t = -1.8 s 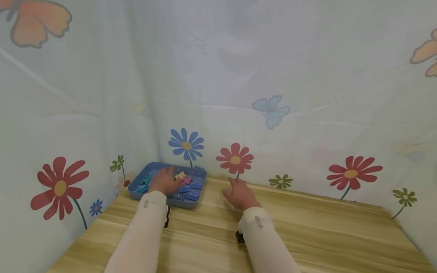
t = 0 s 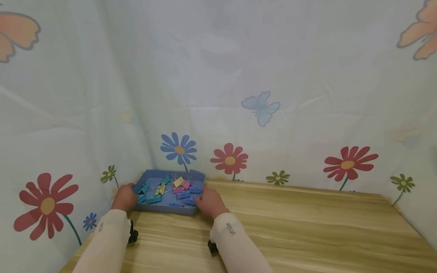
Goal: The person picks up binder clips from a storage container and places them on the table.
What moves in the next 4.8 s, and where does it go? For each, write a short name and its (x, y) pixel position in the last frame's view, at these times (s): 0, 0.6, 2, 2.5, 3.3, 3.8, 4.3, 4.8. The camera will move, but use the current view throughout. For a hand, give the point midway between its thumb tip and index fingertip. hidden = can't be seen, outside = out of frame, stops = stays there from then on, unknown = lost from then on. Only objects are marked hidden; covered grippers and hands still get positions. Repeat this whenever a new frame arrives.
blue plastic tray: (169, 192) (190, 193) (250, 213) stops
teal binder clip: (144, 188) (144, 188) (144, 188) (144, 188) (186, 198) (215, 204) (220, 210) (210, 195)
left hand: (139, 189) (162, 191) (216, 204) (216, 203) (226, 200) (226, 201) (226, 199) (214, 185)
right hand: (203, 198) (227, 195) (293, 215) stops

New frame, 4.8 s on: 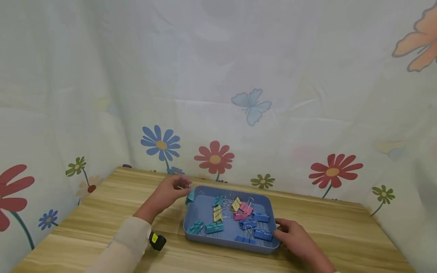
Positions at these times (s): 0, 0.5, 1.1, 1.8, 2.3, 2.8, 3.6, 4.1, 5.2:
teal binder clip: (190, 196) (175, 198) (175, 207) (178, 202) stops
teal binder clip: (195, 228) (195, 228) (195, 228) (195, 228) (195, 228) (200, 226) (200, 227) (197, 213) (161, 204)
left hand: (196, 186) (183, 186) (186, 195) (195, 192) (208, 208) (208, 222) (209, 216) (204, 202) (170, 191)

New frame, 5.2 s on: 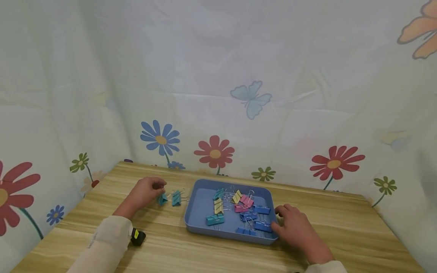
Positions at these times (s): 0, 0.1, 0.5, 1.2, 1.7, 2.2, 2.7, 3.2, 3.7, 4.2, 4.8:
left hand: (171, 185) (171, 186) (171, 188) (174, 184) (191, 183) (204, 192) (215, 202) (221, 214) (222, 218) (224, 217) (223, 207)

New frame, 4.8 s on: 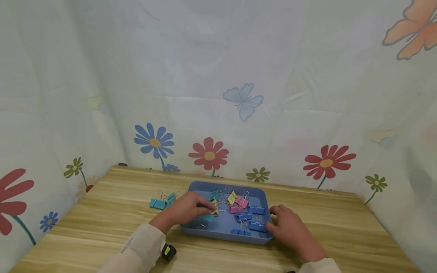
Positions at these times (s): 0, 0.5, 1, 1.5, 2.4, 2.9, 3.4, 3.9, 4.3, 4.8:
teal binder clip: (206, 218) (194, 205) (175, 204) (171, 212) stops
left hand: (218, 208) (204, 195) (187, 194) (180, 203) (176, 210) (175, 211) (179, 211) (188, 199) (202, 194) (215, 196)

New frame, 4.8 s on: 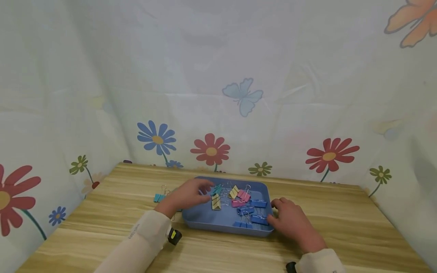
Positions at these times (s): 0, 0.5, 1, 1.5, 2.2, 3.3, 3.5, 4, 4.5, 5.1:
yellow binder clip: (216, 202) (216, 202) (216, 202) (216, 202) (217, 205) (196, 194) (187, 191) (167, 192) (153, 203) (150, 211)
left hand: (217, 191) (225, 193) (228, 195) (229, 197) (226, 194) (203, 185) (194, 183) (173, 183) (161, 192) (161, 199)

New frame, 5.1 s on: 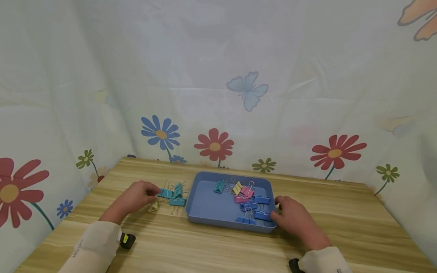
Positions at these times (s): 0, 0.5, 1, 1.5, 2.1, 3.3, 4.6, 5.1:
left hand: (165, 194) (169, 194) (170, 194) (176, 189) (197, 178) (220, 171) (231, 177) (230, 180)

